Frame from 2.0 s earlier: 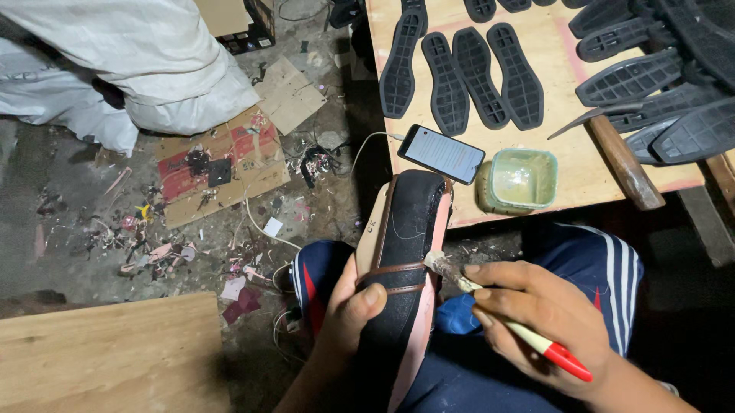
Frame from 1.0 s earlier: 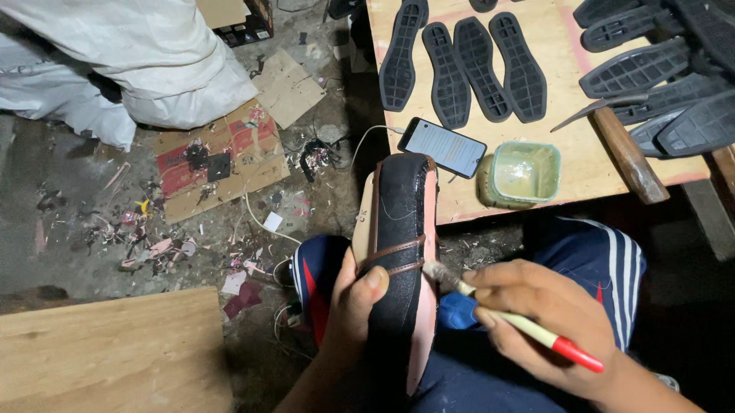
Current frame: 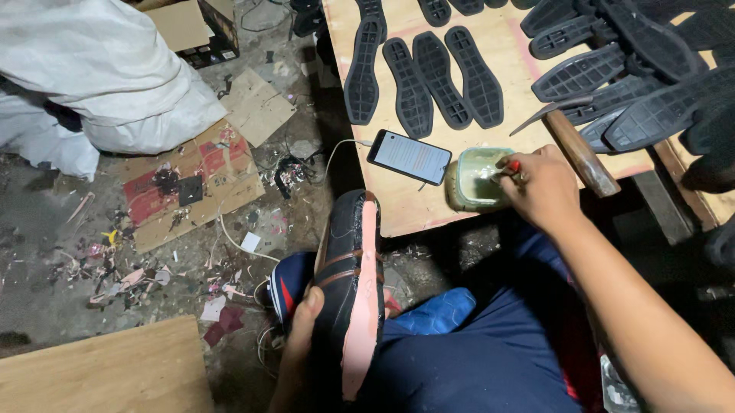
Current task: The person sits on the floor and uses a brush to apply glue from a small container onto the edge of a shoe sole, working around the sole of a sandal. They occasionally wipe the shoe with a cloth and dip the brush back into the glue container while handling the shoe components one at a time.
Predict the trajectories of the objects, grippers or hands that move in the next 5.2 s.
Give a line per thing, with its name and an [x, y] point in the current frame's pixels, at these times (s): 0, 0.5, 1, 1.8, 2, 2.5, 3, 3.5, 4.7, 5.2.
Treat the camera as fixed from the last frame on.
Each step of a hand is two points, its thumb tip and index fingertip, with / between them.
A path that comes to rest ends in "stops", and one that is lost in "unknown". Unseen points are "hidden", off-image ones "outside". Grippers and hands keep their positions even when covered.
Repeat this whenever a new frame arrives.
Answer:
black shoe with brown strap on a wooden last: [347, 294] [347, 280] [399, 266] [392, 258] [389, 257] [373, 246] [387, 251] stops
cream glue brush with red tip: [501, 171] [537, 161] [519, 248] [516, 288] [514, 293] [499, 349] [514, 299] [507, 309] [525, 292] [512, 292]
left hand: [299, 286]/[359, 257] [298, 273]/[369, 270] [359, 265]/[393, 239] [381, 297]/[379, 219] [387, 298]/[365, 219] [375, 284]/[355, 210] [376, 289]/[369, 210] [379, 284]/[364, 207] [373, 294]/[369, 204] [382, 287]/[369, 198]
right hand: [501, 181]/[503, 166] [527, 168]/[533, 157] [516, 265]/[508, 240] [488, 297]/[495, 273] [489, 299]/[495, 275] [467, 344]/[478, 323] [486, 307]/[491, 282] [479, 314]/[483, 291] [500, 301]/[503, 279] [488, 301]/[489, 279]

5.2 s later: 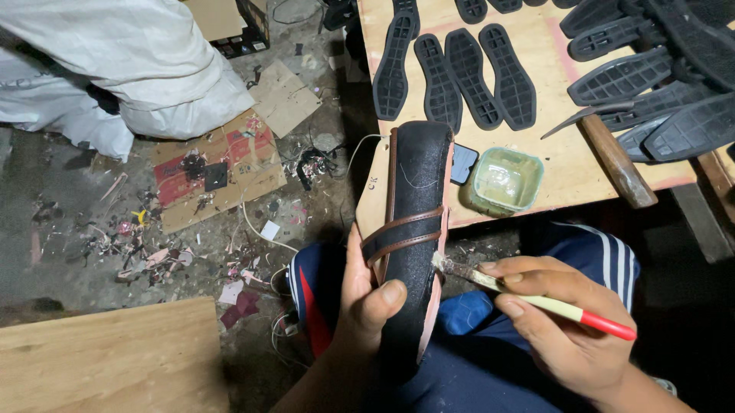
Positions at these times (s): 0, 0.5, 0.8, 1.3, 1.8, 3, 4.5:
black shoe with brown strap on a wooden last: [410, 245] [402, 239] [395, 236] [386, 238] [396, 242] [392, 238] [320, 320]
cream glue brush with red tip: [534, 298] [525, 314] [517, 323] [510, 360] [517, 302] [514, 339] [586, 170]
left hand: [405, 283]/[394, 194] [401, 268]/[387, 197] [397, 262]/[387, 208] [384, 237]/[384, 220] [397, 239]/[391, 217] [392, 240]/[397, 223] [286, 279]/[337, 282]
right hand: [509, 306]/[511, 283] [499, 322]/[503, 298] [491, 330]/[495, 305] [487, 363]/[494, 339] [499, 309]/[497, 290] [493, 349]/[492, 327] [585, 165]/[587, 163]

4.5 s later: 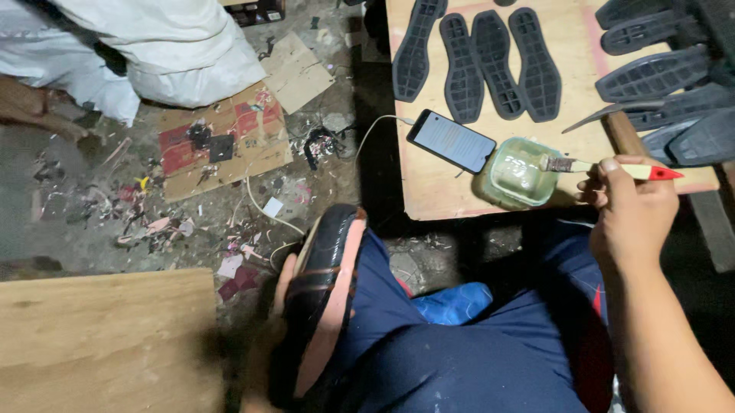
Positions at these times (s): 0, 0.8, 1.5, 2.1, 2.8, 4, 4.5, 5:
black shoe with brown strap on a wooden last: [319, 301] [357, 280] [366, 264] [377, 254] [353, 272] [338, 271] stops
cream glue brush with red tip: [609, 169] [575, 170] stops
plastic bottle with yellow cap and red label: hidden hidden hidden hidden [461, 67] [624, 116] stops
left hand: [288, 257]/[339, 264] [339, 292]/[317, 245] [347, 265]/[367, 232] [360, 254]/[373, 219] [328, 275]/[363, 257] [311, 272]/[343, 248] stops
right hand: [605, 164]/[607, 163] [626, 190]/[615, 202] [299, 206]/[294, 180] unknown

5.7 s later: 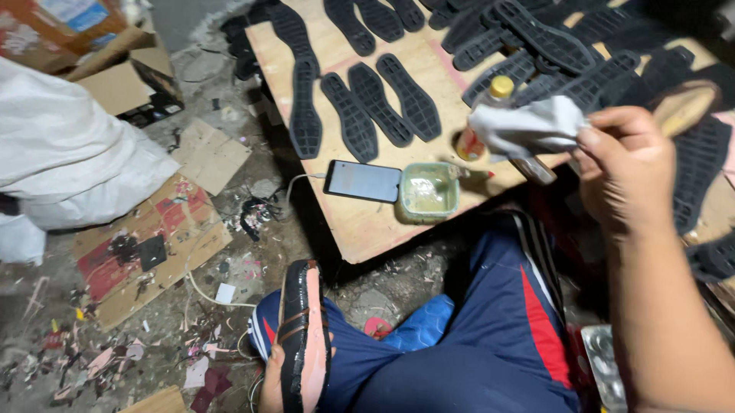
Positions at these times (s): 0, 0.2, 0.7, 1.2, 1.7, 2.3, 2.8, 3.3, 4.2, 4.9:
black shoe with brown strap on a wooden last: [302, 337] [296, 339] [291, 342] [301, 338] [303, 330] [306, 330] [306, 332] [303, 332] [304, 335] [332, 273]
plastic bottle with yellow cap and red label: [482, 120] [482, 120] [482, 120] [482, 120] [482, 120] [483, 121] [491, 121] [506, 136] [497, 137] [491, 121]
small white cloth: [528, 126] [569, 242] [518, 279] [555, 245] [530, 97] [536, 98] [541, 98] [548, 171] [539, 175] [535, 96]
left hand: [269, 345]/[304, 314] [263, 345]/[304, 316] [257, 349]/[292, 322] [264, 346]/[299, 316] [268, 336]/[303, 304] [273, 335]/[307, 301] [272, 338]/[303, 306] [270, 340]/[298, 308] [272, 343]/[302, 309] [306, 301]/[309, 238]
right hand: [580, 135]/[586, 128] [582, 225]/[581, 204] [533, 269]/[529, 254] [573, 232]/[587, 241] [524, 99]/[527, 90] [516, 87]/[511, 77] [514, 92]/[538, 79] [569, 125]/[572, 130] [558, 132]/[559, 135] [515, 95]/[531, 87]

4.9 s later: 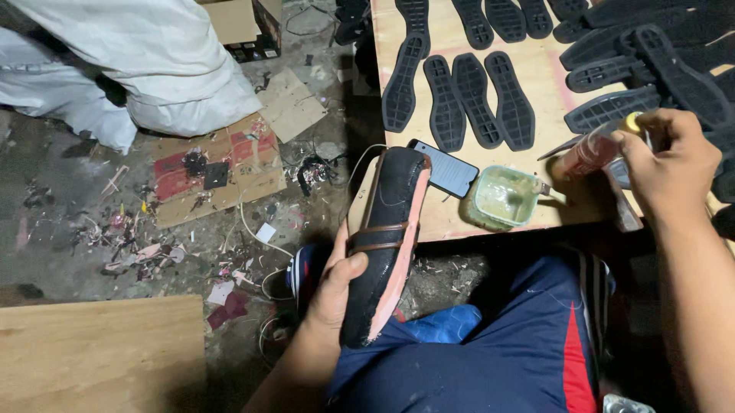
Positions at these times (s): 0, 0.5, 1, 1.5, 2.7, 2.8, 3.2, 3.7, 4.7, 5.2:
black shoe with brown strap on a wooden last: [385, 243] [412, 252] [428, 267] [428, 268] [430, 280] [429, 276] [432, 281] [430, 280] [415, 280] [419, 280]
small white cloth: [648, 139] [572, 196] [477, 251] hidden hidden [469, 265] [463, 271] [461, 280] [529, 252] [458, 281]
left hand: [357, 258]/[371, 205] [409, 280]/[380, 202] [431, 313]/[391, 218] [435, 322]/[393, 222] [432, 334]/[397, 231] [432, 333]/[397, 231] [432, 336]/[400, 235] [432, 333]/[398, 234] [400, 311]/[391, 234] [412, 321]/[388, 236]
right hand: [624, 132]/[647, 129] [585, 201]/[586, 183] [492, 275]/[492, 248] [483, 282]/[487, 258] [484, 277]/[481, 249] [480, 286]/[475, 260] [479, 282]/[479, 258] [475, 287]/[479, 265] [532, 265]/[523, 249] [482, 297]/[472, 272]

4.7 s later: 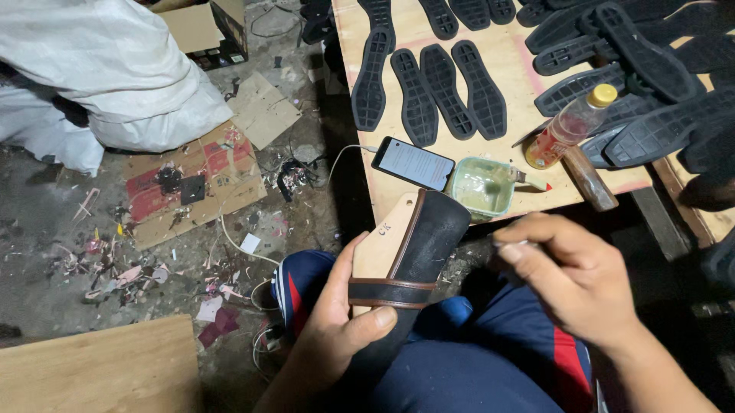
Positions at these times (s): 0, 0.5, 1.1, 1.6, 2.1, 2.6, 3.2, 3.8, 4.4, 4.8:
black shoe with brown strap on a wooden last: [400, 281] [403, 280] [399, 281] [397, 282] [391, 284] [311, 297] [306, 301] [308, 299] [317, 301] [330, 298]
small white cloth: [509, 242] [441, 278] [456, 265] [468, 255] [520, 277] [573, 239] [573, 227] [616, 143] [622, 128] [625, 118]
left hand: [386, 314]/[372, 236] [399, 324]/[369, 238] [394, 321]/[363, 238] [381, 317]/[379, 237] [369, 306]/[378, 233] [270, 308]/[317, 272] [267, 320]/[314, 285] [266, 318]/[313, 292] [278, 319]/[322, 285] [291, 317]/[333, 277]
right hand: [513, 254]/[503, 239] [466, 292]/[453, 268] [463, 282]/[462, 259] [479, 277]/[478, 254] [533, 261]/[520, 248] [584, 217]/[575, 204] [582, 204]/[584, 197] [627, 120]/[625, 105] [599, 99]/[607, 94] [610, 108]/[630, 105]

